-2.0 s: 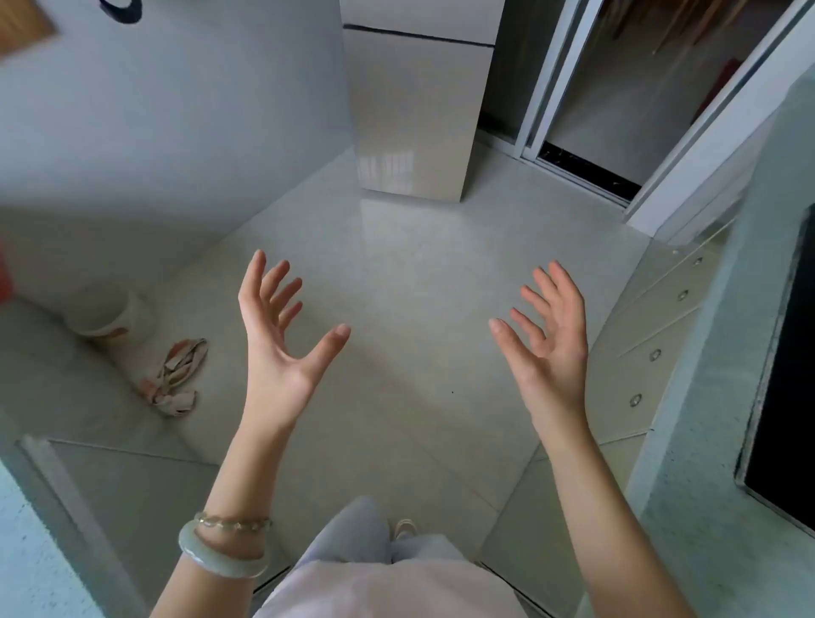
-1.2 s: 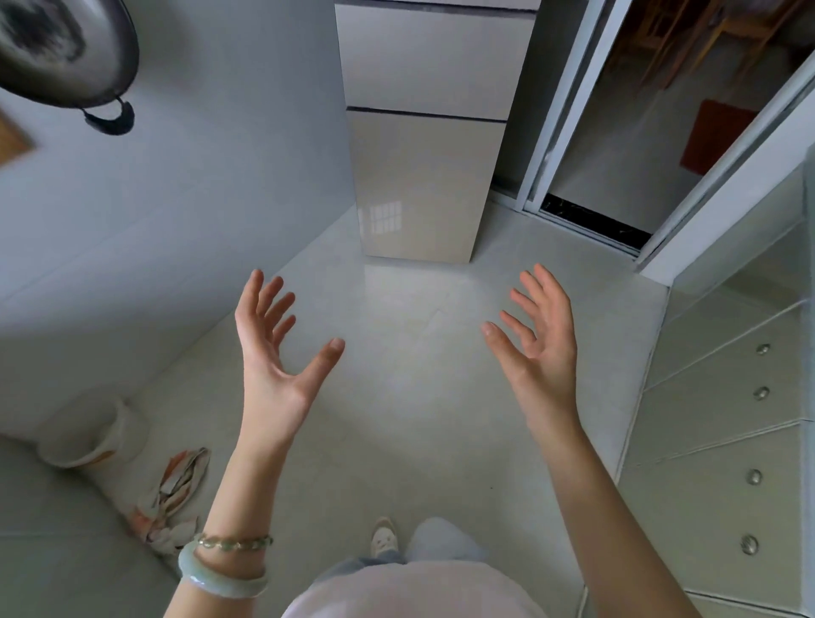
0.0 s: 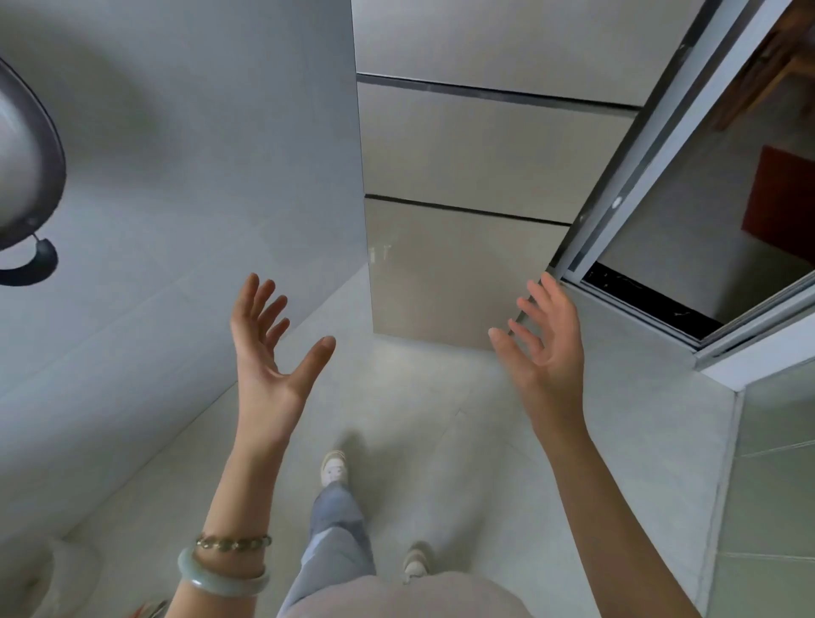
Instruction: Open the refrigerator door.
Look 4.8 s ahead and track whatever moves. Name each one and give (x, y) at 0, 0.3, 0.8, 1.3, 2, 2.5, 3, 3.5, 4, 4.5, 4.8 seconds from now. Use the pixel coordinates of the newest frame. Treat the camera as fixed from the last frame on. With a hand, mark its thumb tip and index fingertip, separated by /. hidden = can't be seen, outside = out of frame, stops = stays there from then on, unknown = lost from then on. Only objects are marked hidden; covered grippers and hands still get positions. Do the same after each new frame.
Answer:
beige upper refrigerator door: (516, 45) (516, 45) (516, 45) (516, 45) (516, 45) (516, 45) (516, 45) (516, 45) outside outside outside
left hand: (331, 339)/(260, 275) (295, 230)/(245, 175) (278, 155)/(244, 107) (304, 100)/(271, 55) (303, 45)/(287, 6) (295, 19)/outside outside outside outside outside outside
right hand: (492, 331)/(538, 275) (438, 244)/(483, 200) (397, 175)/(432, 133) (414, 122)/(445, 86) (400, 93)/(434, 63) (383, 69)/(409, 26) outside outside outside outside outside

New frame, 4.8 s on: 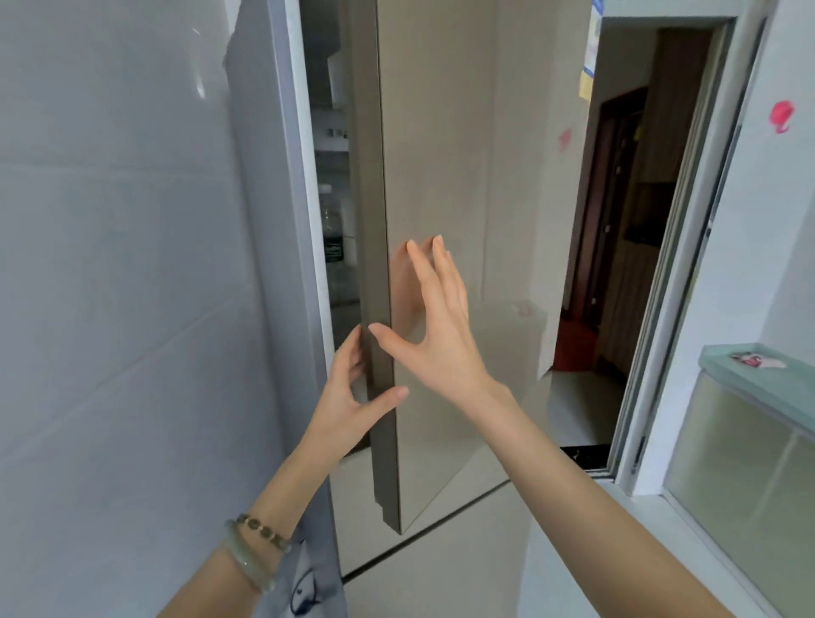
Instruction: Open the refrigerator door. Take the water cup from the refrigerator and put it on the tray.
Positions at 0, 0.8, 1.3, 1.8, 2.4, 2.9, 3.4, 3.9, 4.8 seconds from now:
beige upper refrigerator door: (471, 217) (669, 223) (725, 211) (722, 199) (704, 212) (718, 209) (724, 213) stops
left hand: (408, 388)/(363, 324) (731, 496)/(686, 389) (705, 488)/(693, 441) outside/(802, 471) (740, 433)/(731, 392) (758, 423)/(744, 379) (577, 338)/(560, 299) (441, 301)/(406, 269) (428, 268)/(398, 242)
right hand: (375, 323)/(412, 241) (758, 401)/outside outside outside (794, 428)/(807, 398) (806, 391)/(810, 404) (598, 314)/(602, 290) (452, 266)/(469, 242) (412, 258)/(418, 242)

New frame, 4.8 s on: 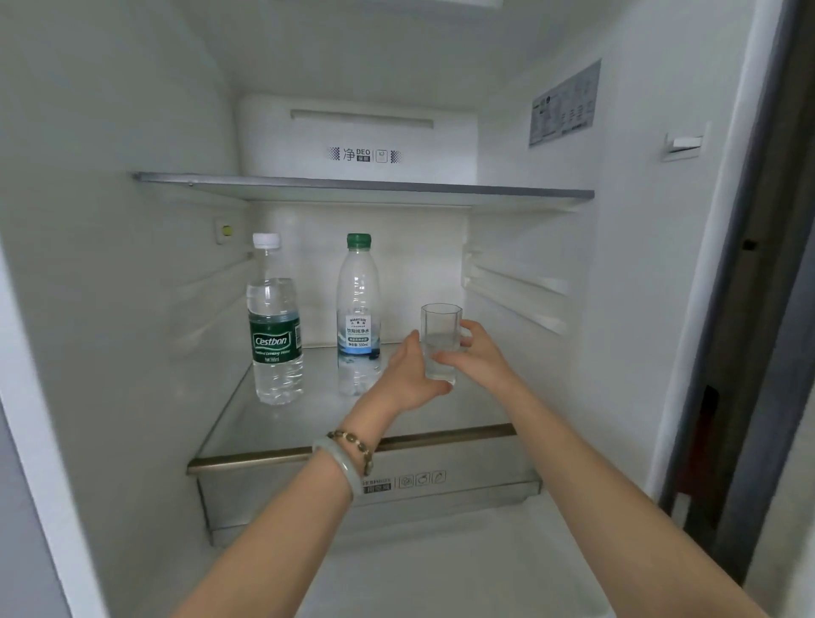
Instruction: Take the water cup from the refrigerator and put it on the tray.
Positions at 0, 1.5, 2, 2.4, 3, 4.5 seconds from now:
clear glass cup: (441, 342) (371, 573) outside hidden hidden hidden
left hand: (453, 386)/(413, 328) outside outside unknown
right hand: (433, 360)/(454, 327) outside/(380, 519) outside unknown

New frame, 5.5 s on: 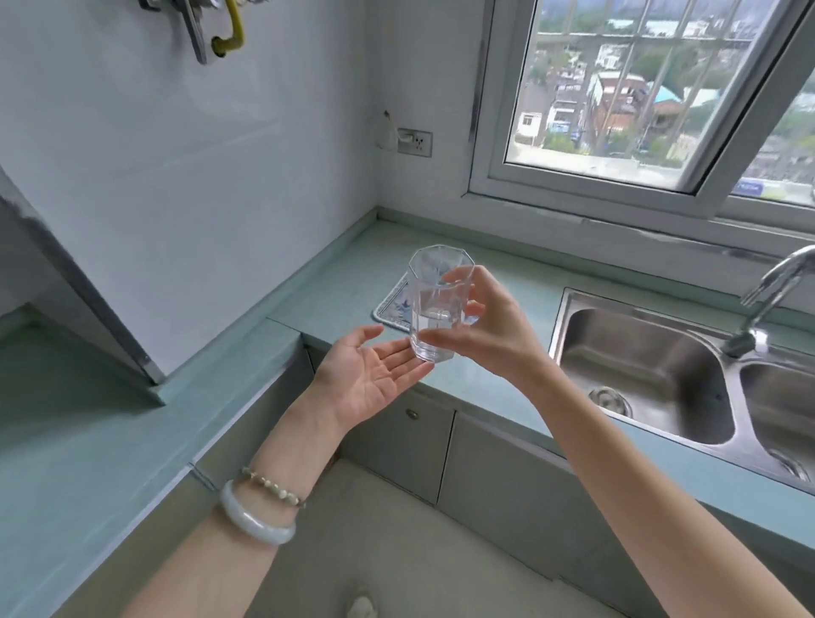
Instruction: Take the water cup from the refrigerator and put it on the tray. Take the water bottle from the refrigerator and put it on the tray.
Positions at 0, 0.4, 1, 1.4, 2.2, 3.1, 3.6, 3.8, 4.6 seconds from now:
clear glass cup: (438, 303) (399, 236) (424, 222) (419, 228) (408, 264) (408, 266) (408, 266) hidden hidden
left hand: (392, 329)/(426, 345) (370, 262)/(397, 280) (401, 247)/(418, 261) (397, 249)/(410, 261) (392, 271)/(401, 286) (390, 197)/(386, 189) (456, 159)/(468, 114) (497, 164)/(532, 115) unknown
right hand: (420, 337)/(444, 284) (384, 264)/(411, 228) (413, 245)/(432, 223) (410, 249)/(423, 231) (401, 281)/(414, 265) (424, 214)/(444, 193) (488, 164)/(545, 123) (544, 184)/(626, 140) unknown

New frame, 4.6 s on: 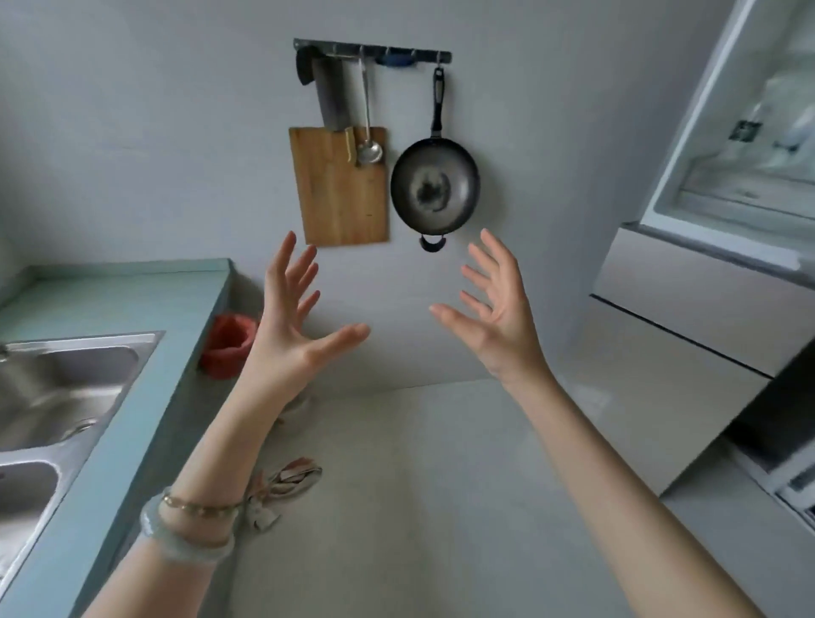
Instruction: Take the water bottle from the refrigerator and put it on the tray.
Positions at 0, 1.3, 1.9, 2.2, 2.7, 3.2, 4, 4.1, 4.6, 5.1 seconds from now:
water bottle with green cap and blue label: (792, 138) (792, 138) (792, 138) (792, 138) (792, 138) (792, 138) (809, 112) (805, 113) (769, 124) (682, 132)
left hand: (366, 323)/(299, 232) (644, 200)/(638, 156) (700, 175)/(697, 137) (715, 167)/(715, 132) (753, 154)/(752, 122) (787, 151)/(781, 124) (785, 158)/(780, 134) (780, 157)/(773, 137) (723, 152)/(735, 171) (642, 165)/(653, 181)
right hand: (430, 307)/(477, 231) (683, 204)/(738, 170) (733, 179)/(779, 149) (742, 168)/(789, 139) (771, 140)/(814, 118) (795, 120)/outside (793, 115)/outside (788, 116)/(814, 109) (750, 130)/(774, 122) (671, 142)/(683, 132)

